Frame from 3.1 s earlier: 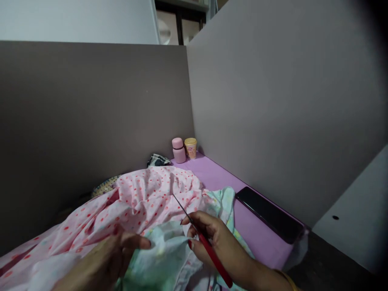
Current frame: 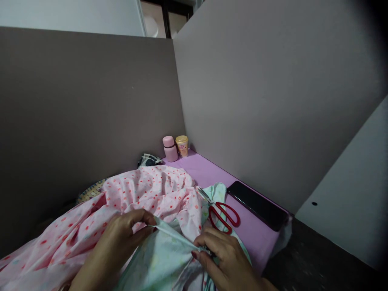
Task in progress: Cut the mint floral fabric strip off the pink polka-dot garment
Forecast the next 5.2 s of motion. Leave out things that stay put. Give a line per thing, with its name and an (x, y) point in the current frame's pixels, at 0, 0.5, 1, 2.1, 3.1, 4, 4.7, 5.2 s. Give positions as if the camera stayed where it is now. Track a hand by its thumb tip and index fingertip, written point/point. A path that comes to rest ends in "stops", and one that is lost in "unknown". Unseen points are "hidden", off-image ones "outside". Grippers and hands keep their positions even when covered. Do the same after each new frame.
mint floral fabric strip: (162, 257) (165, 257) (164, 255) (167, 253) (167, 253) (168, 254) (155, 270) (142, 278)
left hand: (157, 225)/(155, 230) (158, 230)/(160, 213) (159, 217)/(163, 210) (157, 213)/(156, 200) (156, 215)/(158, 204) (160, 210)/(158, 200) unknown
right hand: (199, 247)/(195, 254) (199, 250)/(195, 254) (199, 250)/(196, 255) (193, 254)/(195, 257) (190, 246)/(197, 261) (187, 245)/(205, 252) (184, 236)/(200, 244) (183, 238)/(196, 247)

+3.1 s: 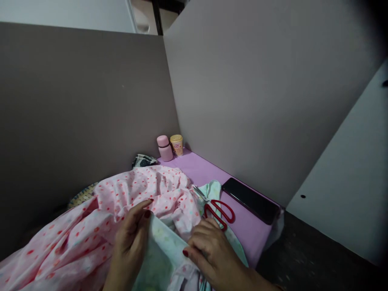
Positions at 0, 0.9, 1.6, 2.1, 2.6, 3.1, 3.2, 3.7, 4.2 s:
mint floral fabric strip: (161, 254) (163, 254) (151, 271) (137, 280) (142, 266) (161, 264) (162, 265) (148, 266) (144, 271)
right hand: (185, 244)/(192, 260) (182, 244)/(200, 250) (180, 235)/(195, 242) (178, 237)/(192, 245) (179, 243)/(192, 250) (181, 245)/(195, 253) (181, 246)/(194, 253) (182, 238)/(186, 248) (184, 242)/(181, 244)

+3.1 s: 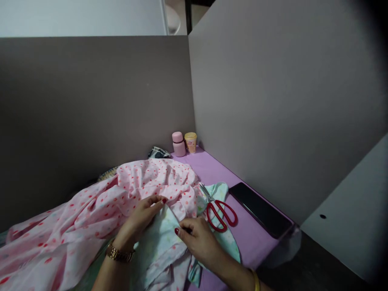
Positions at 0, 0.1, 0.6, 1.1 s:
mint floral fabric strip: (159, 241) (159, 241) (148, 238) (145, 242)
left hand: (167, 200)/(167, 204) (167, 198)/(164, 206) (182, 241)/(190, 252) (177, 224)/(185, 220)
right hand: (178, 231)/(189, 240) (178, 232)/(188, 240) (180, 225)/(181, 234) (181, 228)/(178, 229)

